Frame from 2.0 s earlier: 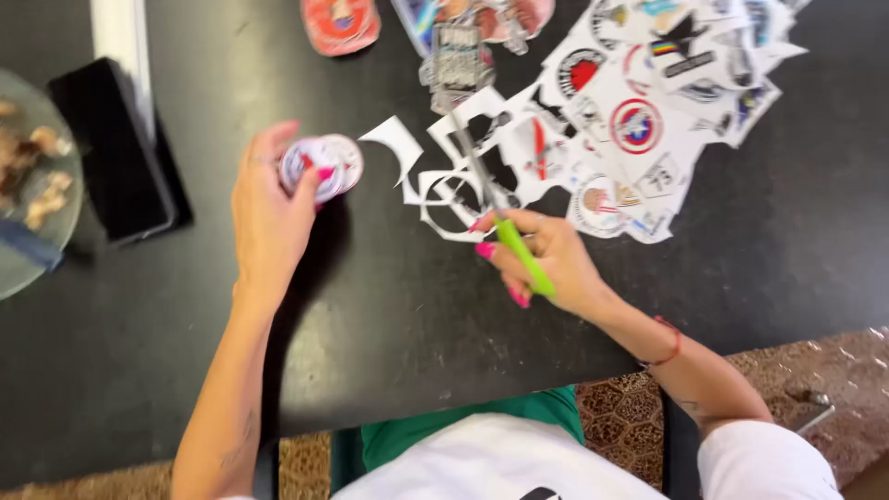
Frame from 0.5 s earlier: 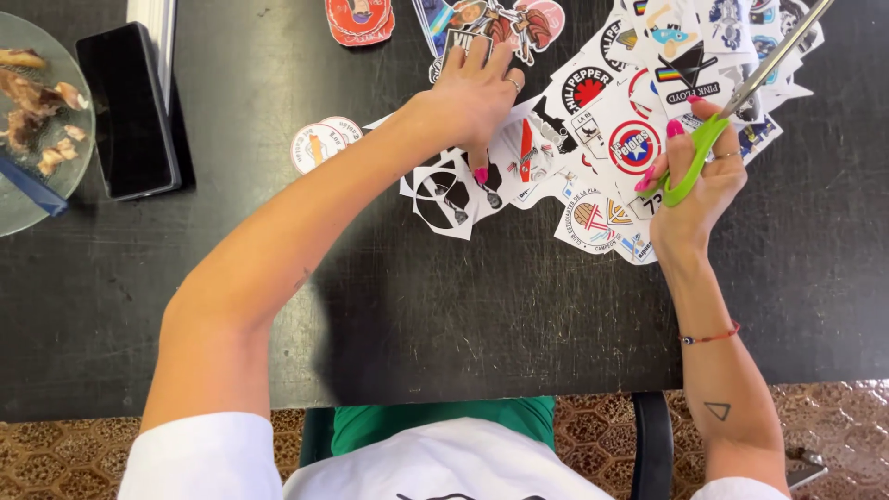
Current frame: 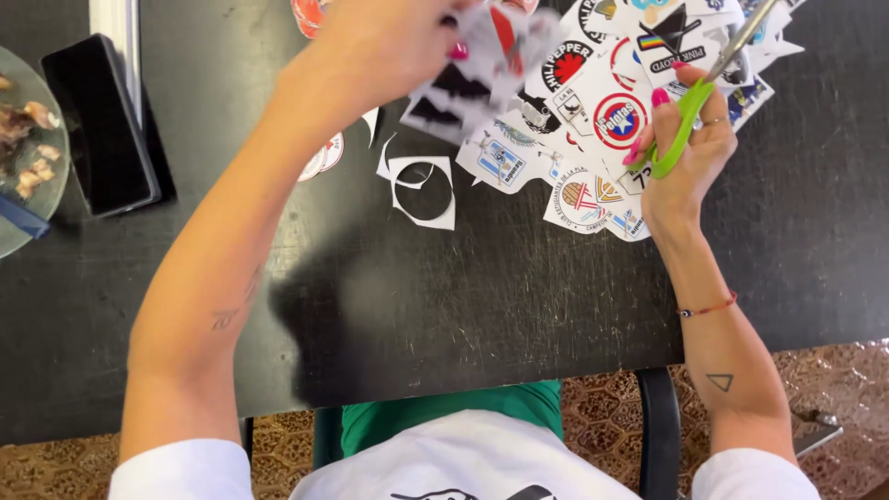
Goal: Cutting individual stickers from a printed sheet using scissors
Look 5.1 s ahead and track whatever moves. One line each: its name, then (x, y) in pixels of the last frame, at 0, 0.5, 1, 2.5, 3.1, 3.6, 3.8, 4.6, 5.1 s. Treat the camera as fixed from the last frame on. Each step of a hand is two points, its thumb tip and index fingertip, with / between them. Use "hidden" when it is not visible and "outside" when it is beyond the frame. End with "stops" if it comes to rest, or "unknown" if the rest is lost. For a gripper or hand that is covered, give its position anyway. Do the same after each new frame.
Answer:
green-handled scissors: (708, 81) (558, 154) (446, 105) (469, 152) (445, 152) (423, 174) (455, 155) (412, 153) (420, 177)
sticker sheet with red-striped jersey: (483, 69) outside outside outside (353, 36) (315, 81) (354, 108) (173, 43) (219, 74)
narrow suited man sticker: hidden hidden hidden hidden hidden (380, 46) (424, 68) (379, 104) (379, 104)
left hand: (430, 34)/(424, 39) outside outside (377, 68)/(377, 94) (378, 93)/(388, 87) (351, 119)/(357, 114) (382, 144)/(390, 137) (167, 83)/outside (222, 155)/(256, 47)
right hand: (659, 102)/(672, 79) (532, 201)/(513, 163) (427, 178)/(413, 119) (430, 156)/(441, 168) (409, 155)/(427, 168) (395, 199)/(396, 191) (427, 174)/(417, 173) (409, 207)/(388, 180) (417, 234)/(397, 200)

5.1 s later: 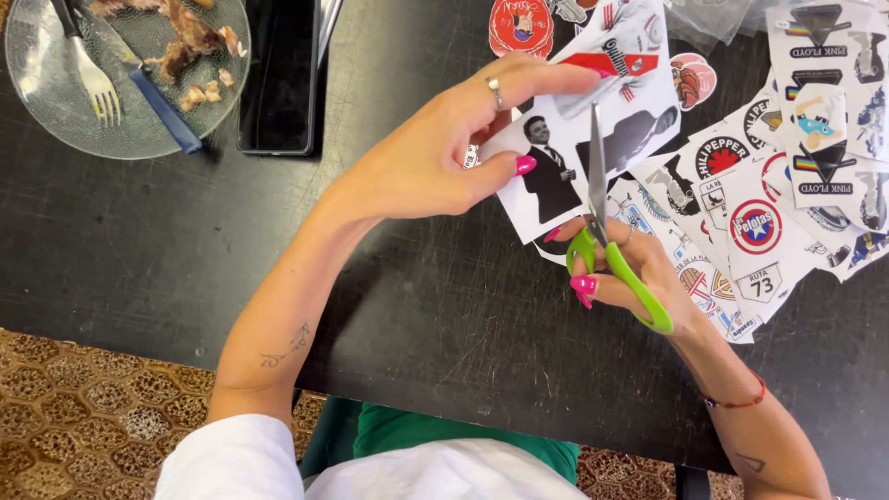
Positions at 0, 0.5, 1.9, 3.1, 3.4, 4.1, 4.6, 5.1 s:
green-handled scissors: (597, 229) (594, 237) (589, 241) (685, 166) (761, 152) (660, 197) (646, 206) (643, 210)
sticker sheet with red-striped jersey: (608, 111) (606, 111) (605, 123) (522, 26) (635, 104) (623, 190) stops
suited man sticker with wide white margin: hidden hidden (520, 197) (494, 101) (586, 184) (578, 98) (598, 125) (604, 133)
left hand: (490, 163)/(596, 85) (493, 167)/(592, 65) (493, 179)/(593, 84) (467, 91)/outside (571, 173)/(603, 82) (546, 109)/(532, 112) (573, 147)/(562, 132) (576, 155)/(574, 142)
right hand: (576, 281)/(560, 241) (571, 273)/(561, 252) (568, 278)/(563, 273) (650, 212)/(640, 185) (702, 174)/(708, 153) (618, 256)/(614, 208) (603, 254)/(600, 212) (595, 257)/(597, 220)

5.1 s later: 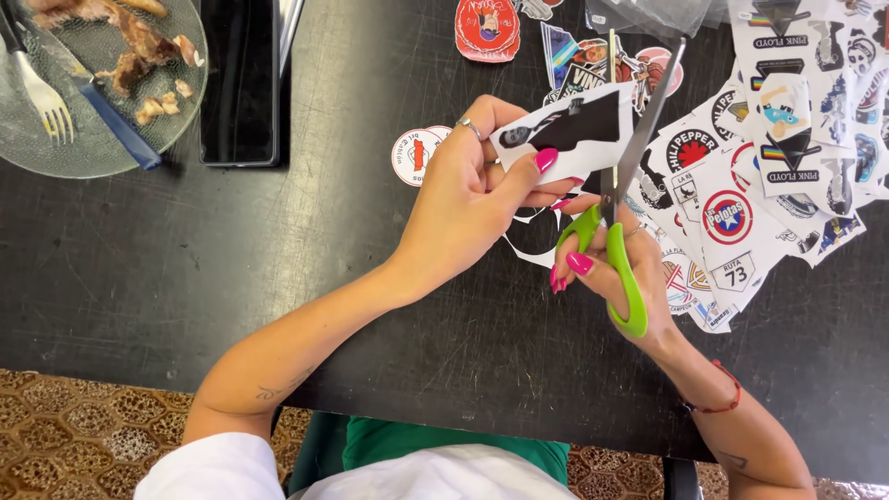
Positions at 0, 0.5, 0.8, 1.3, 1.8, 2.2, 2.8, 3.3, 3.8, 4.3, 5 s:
green-handled scissors: (613, 206) (615, 204) (619, 201) (618, 206) (617, 206) (615, 205) (611, 208) (712, 193) (620, 219) (650, 191) (609, 222)
suited man sticker with wide white margin: (567, 132) (564, 130) (570, 140) (560, 140) (557, 140) (558, 140) (560, 143) (570, 215) (576, 227) (603, 189) (566, 107)
left hand: (540, 154)/(538, 142) (536, 152)/(534, 140) (541, 166)/(542, 146) (540, 157)/(531, 140) (539, 157)/(533, 142) (541, 159)/(532, 141) (541, 161)/(538, 140) (540, 223)/(579, 136) (564, 199)/(579, 129) (575, 235)/(533, 237) (557, 167)/(567, 154)
right hand: (568, 255)/(569, 217) (575, 249)/(572, 221) (577, 249)/(575, 212) (579, 249)/(574, 220) (577, 249)/(574, 226) (573, 246)/(570, 226) (571, 247)/(567, 233) (608, 229)/(660, 194) (566, 271)/(600, 212) (589, 245)/(632, 181) (571, 279)/(572, 230)

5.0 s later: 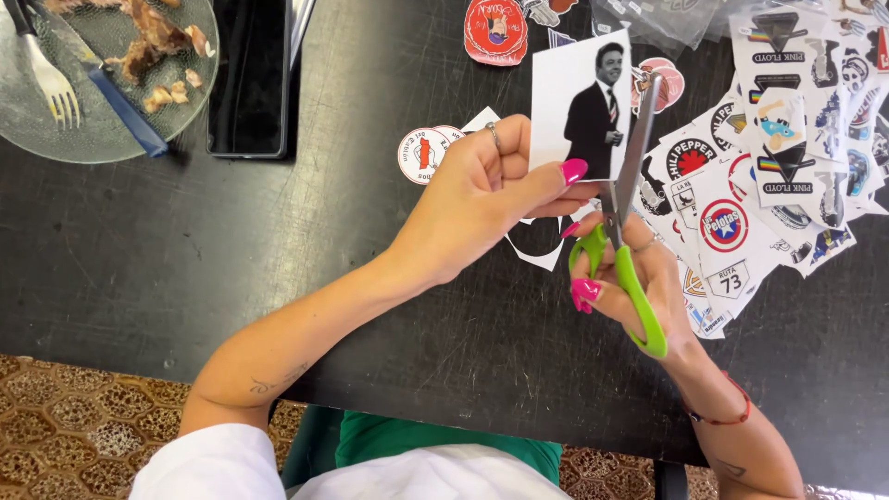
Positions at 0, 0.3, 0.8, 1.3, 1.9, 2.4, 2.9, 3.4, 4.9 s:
green-handled scissors: (615, 229) (618, 232) (619, 234) (618, 235) (615, 236) (618, 235) (671, 254) (861, 334) (788, 336)
suited man sticker with wide white margin: (581, 114) (584, 121) (586, 120) (587, 120) (584, 123) (587, 147) (658, 175) (884, 284) (863, 252)
left hand: (570, 173)/(579, 160) (580, 182)/(587, 169) (581, 186)/(591, 166) (572, 184)/(589, 171) (551, 138)/(546, 138) (553, 153)/(543, 177) (625, 194)/(617, 205) (830, 311)/(798, 316) (837, 241)/(793, 249)
right hand: (577, 284)/(578, 236) (577, 279)/(581, 239) (579, 282)/(581, 241) (579, 279)/(579, 252) (576, 274)/(572, 253) (576, 282)/(575, 250) (621, 295)/(618, 266) (786, 363)/(789, 318) (747, 364)/(741, 334)

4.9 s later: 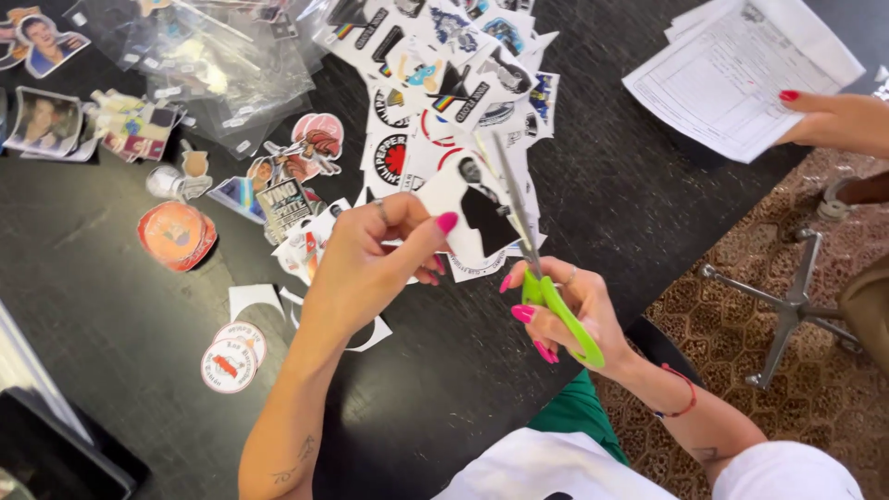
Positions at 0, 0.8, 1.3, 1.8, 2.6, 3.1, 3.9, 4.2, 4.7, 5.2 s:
green-handled scissors: (533, 261) (505, 234) (402, 128) (442, 178) (451, 162) (502, 144) (461, 171) (470, 162) (543, 174) (447, 215)
suited man sticker with wide white margin: (475, 208) (417, 180) (276, 151) (339, 168) (325, 169) (317, 175) (407, 232) (424, 212) (451, 164) (379, 135)
left hand: (449, 226)/(440, 248) (397, 205)/(398, 215) (267, 181)/(214, 133) (318, 197)/(326, 215) (307, 199)/(254, 128) (293, 204)/(304, 221) (363, 237)/(387, 182) (374, 207)/(365, 155) (427, 195)/(421, 186) (366, 172)/(372, 178)
right hand: (524, 315)/(510, 286) (494, 285)/(475, 259) (394, 181)/(359, 176) (449, 216)/(415, 213) (454, 191)/(430, 189) (499, 162)/(479, 148) (436, 231)/(432, 191) (438, 217)/(449, 177) (486, 209)/(504, 174) (428, 266)/(413, 215)

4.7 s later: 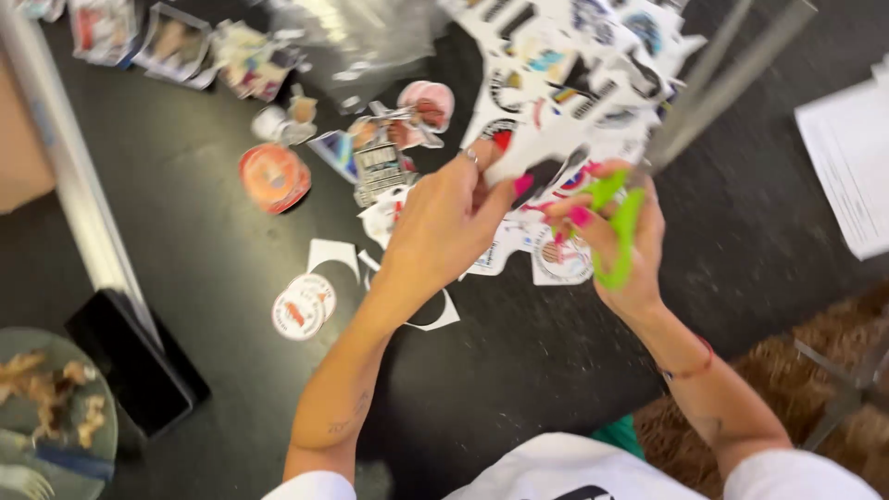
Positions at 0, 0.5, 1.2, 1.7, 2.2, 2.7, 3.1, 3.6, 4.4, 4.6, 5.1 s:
green-handled scissors: (642, 174) (528, 214) (531, 214) (531, 217) (525, 219) (520, 225) (533, 220) (542, 218) (527, 220) (525, 222) (519, 227)
suited man sticker with wide white margin: (542, 160) (475, 128) (484, 143) (473, 144) (460, 151) (452, 169) (470, 172) (475, 168) (451, 174) (448, 178) (443, 193)
left hand: (513, 193)/(505, 182) (457, 168)/(461, 174) (476, 174)/(483, 177) (464, 176)/(463, 189) (463, 181)/(456, 175) (434, 177)/(439, 194) (449, 188)/(440, 202) (468, 193)/(435, 223) (433, 186)/(421, 204) (428, 187)/(416, 208) (427, 178)/(418, 208)
right hand: (572, 210)/(593, 171) (505, 267)/(488, 211) (508, 266)/(498, 216) (503, 265)/(503, 219) (507, 272)/(501, 233) (506, 280)/(492, 242) (515, 272)/(499, 237) (518, 258)/(504, 232) (506, 267)/(499, 247) (503, 268)/(496, 251) (503, 272)/(488, 249)

